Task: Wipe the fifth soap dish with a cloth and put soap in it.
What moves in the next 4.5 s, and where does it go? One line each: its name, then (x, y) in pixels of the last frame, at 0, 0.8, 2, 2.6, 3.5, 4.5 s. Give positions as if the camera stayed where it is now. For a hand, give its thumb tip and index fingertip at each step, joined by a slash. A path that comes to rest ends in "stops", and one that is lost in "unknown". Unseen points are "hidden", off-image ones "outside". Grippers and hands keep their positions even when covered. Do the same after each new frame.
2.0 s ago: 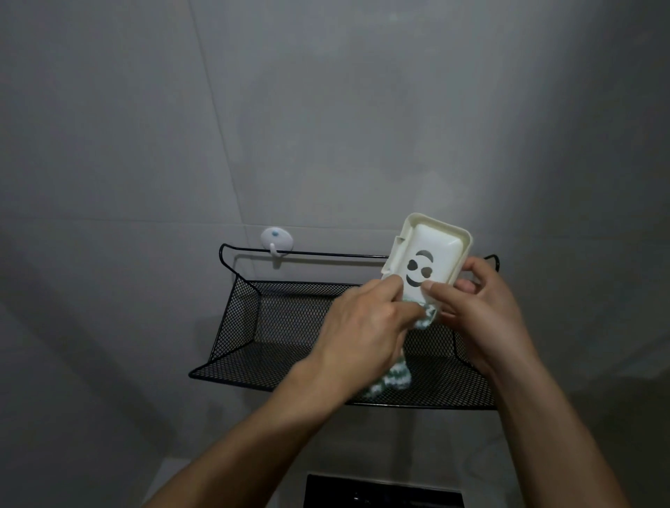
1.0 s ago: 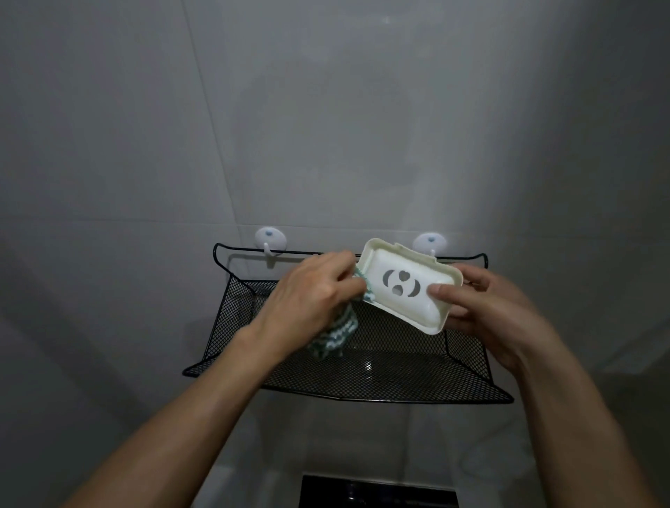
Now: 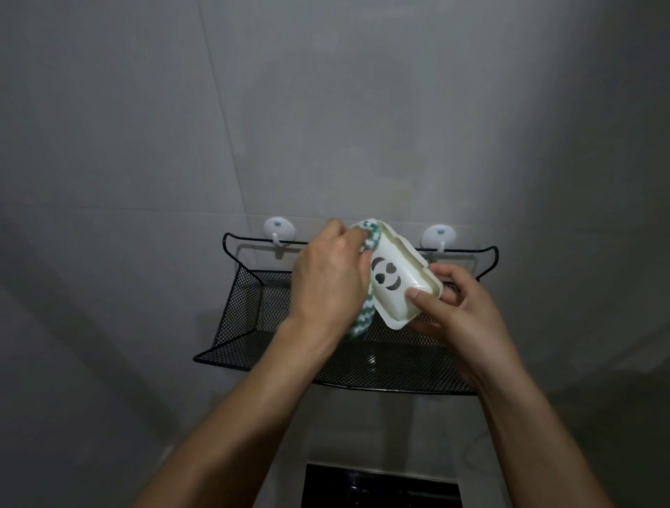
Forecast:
cream soap dish with clear hinged lid: (398, 274) (387, 232) (395, 263) (401, 284) (371, 263) (386, 272)
green and white striped cloth: (366, 283) (402, 315) (399, 288) (357, 331) (332, 334) (332, 334)
left hand: (372, 243)/(363, 230) (412, 271)/(429, 254) (396, 283)/(421, 268) (340, 311)/(360, 304) (369, 301)/(352, 233) (339, 238)/(348, 246)
right hand: (410, 293)/(421, 272) (435, 264)/(421, 246) (425, 278)/(414, 262) (424, 284)/(425, 261) (419, 291)/(426, 255) (413, 328)/(416, 258)

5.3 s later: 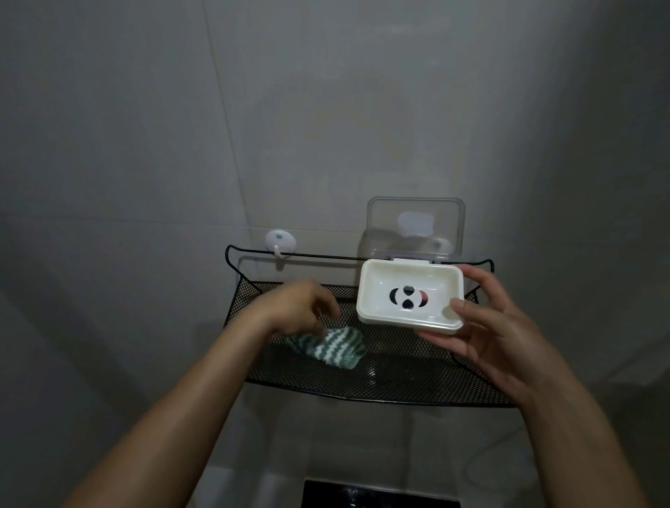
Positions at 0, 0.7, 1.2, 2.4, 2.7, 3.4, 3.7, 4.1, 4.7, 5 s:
cream soap dish with clear hinged lid: (411, 280) (410, 275) (399, 274) (405, 281) (401, 284) (394, 295) (380, 302) (392, 298) (395, 292) (397, 292)
green and white striped cloth: (331, 346) (314, 296) (373, 274) (353, 275) (355, 287) (344, 335) (335, 337) (386, 303) (360, 342) (369, 352)
left hand: (323, 333)/(337, 317) (309, 260)/(306, 258) (371, 279)/(377, 274) (382, 322)/(387, 317) (390, 318)/(402, 318) (346, 313)/(361, 305) (351, 303)/(343, 292) (379, 289)/(376, 289) (378, 290)/(375, 286) (382, 315)/(394, 311)
right hand: (448, 312)/(442, 272) (437, 306)/(442, 271) (413, 300)/(411, 275) (432, 293)/(415, 291) (422, 296)/(411, 297) (423, 302)/(413, 308) (408, 309)/(398, 310) (411, 304)/(396, 305) (425, 301)/(417, 297) (424, 302)/(417, 298)

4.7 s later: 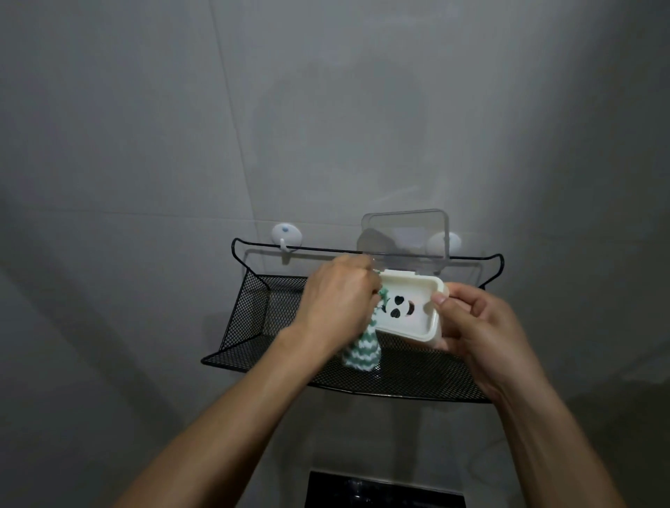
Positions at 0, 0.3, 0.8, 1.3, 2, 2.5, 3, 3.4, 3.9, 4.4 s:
cream soap dish with clear hinged lid: (403, 287) (404, 287) (412, 289) (423, 302) (421, 319) (403, 252) (423, 258) (436, 258) (408, 252) (404, 249)
green and white striped cloth: (366, 337) (375, 347) (380, 351) (343, 342) (336, 339) (336, 339) (342, 340) (340, 336) (388, 286) (394, 290)
left hand: (386, 284)/(383, 280) (390, 310)/(401, 306) (397, 335)/(400, 320) (333, 324)/(335, 314) (374, 257)/(363, 275) (332, 277)/(340, 291) (335, 316)/(346, 303) (333, 325)/(339, 322) (367, 258)/(368, 252) (379, 273)/(370, 281)
right hand: (433, 296)/(425, 292) (432, 298)/(425, 293) (445, 299)/(438, 295) (460, 296)/(454, 293) (433, 263)/(428, 268) (439, 287)/(425, 291) (451, 293)/(434, 289) (465, 291)/(448, 286) (435, 284)/(415, 281) (429, 284)/(407, 281)

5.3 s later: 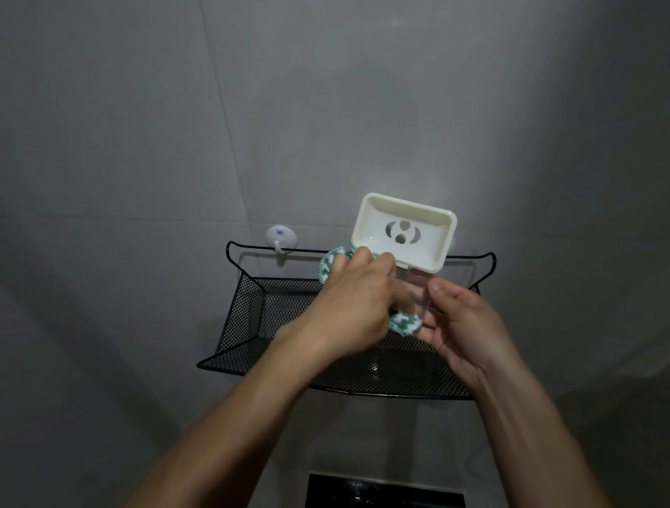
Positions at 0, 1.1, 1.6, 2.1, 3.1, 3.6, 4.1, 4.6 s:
cream soap dish with clear hinged lid: (403, 245) (392, 249) (391, 236) (406, 252) (408, 247) (413, 245) (423, 248) (445, 232)
green and white striped cloth: (393, 312) (374, 291) (360, 285) (386, 287) (368, 284) (362, 305) (378, 311) (313, 336)
left hand: (396, 298)/(421, 304) (381, 298)/(390, 294) (384, 297)/(385, 291) (393, 290)/(387, 269) (384, 276)/(383, 268) (365, 284)/(365, 288) (369, 292)/(391, 296) (338, 297)/(345, 291)
right hand: (426, 283)/(401, 279) (419, 290)/(397, 280) (414, 291)/(393, 281) (433, 290)/(411, 280) (436, 285)/(418, 276) (444, 285)/(427, 276) (447, 289)/(431, 281) (459, 281)/(445, 270)

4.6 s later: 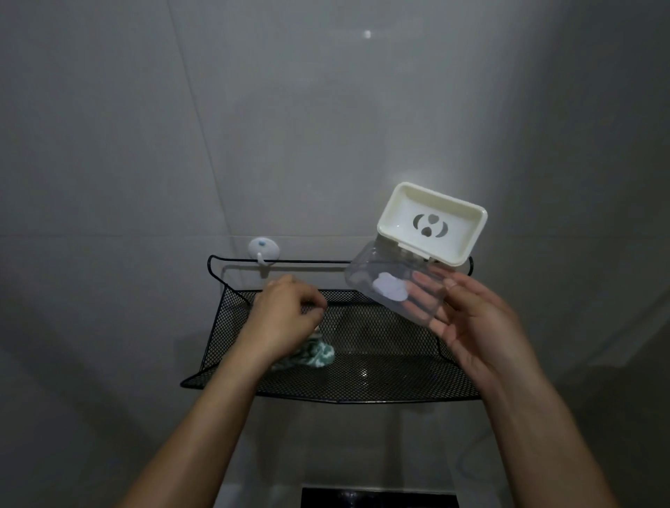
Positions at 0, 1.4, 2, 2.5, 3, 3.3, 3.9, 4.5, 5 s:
cream soap dish with clear hinged lid: (423, 239) (289, 280) (115, 405) hidden hidden hidden hidden hidden hidden
left hand: (322, 307)/(330, 300) (245, 290)/(234, 245) (45, 474)/outside unknown
right hand: (439, 285)/(424, 275) (323, 306)/(328, 248) (169, 373)/(148, 331) unknown

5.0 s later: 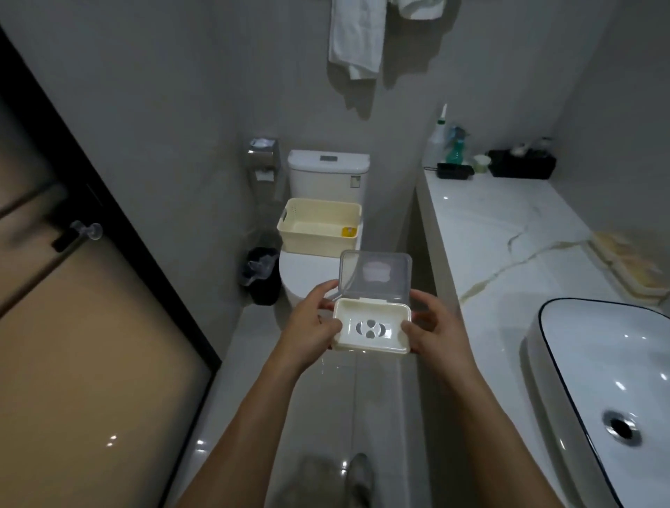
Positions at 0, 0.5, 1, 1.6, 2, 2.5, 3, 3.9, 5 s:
cream soap dish with clear hinged lid: (373, 312) (323, 237) (315, 240) (320, 263) stops
yellow wrapped soap bar: (349, 231) (349, 231) (349, 231) (349, 231) (349, 231) (349, 231) (344, 230) (332, 245) (332, 215)
left hand: (334, 326)/(338, 281) (301, 245)/(302, 219) (297, 244)/(301, 229) (305, 267)/(308, 255) (304, 271)/(307, 259) (292, 253)/(294, 246) (323, 219)/(330, 213) (323, 233)/(332, 227) (320, 197)/(322, 202)
right hand: (402, 323)/(410, 291) (344, 248)/(344, 228) (330, 251)/(332, 240) (329, 269)/(333, 263) (329, 272)/(332, 266) (349, 259)/(350, 255) (339, 223)/(341, 218) (329, 237)/(330, 235) (331, 198)/(331, 204)

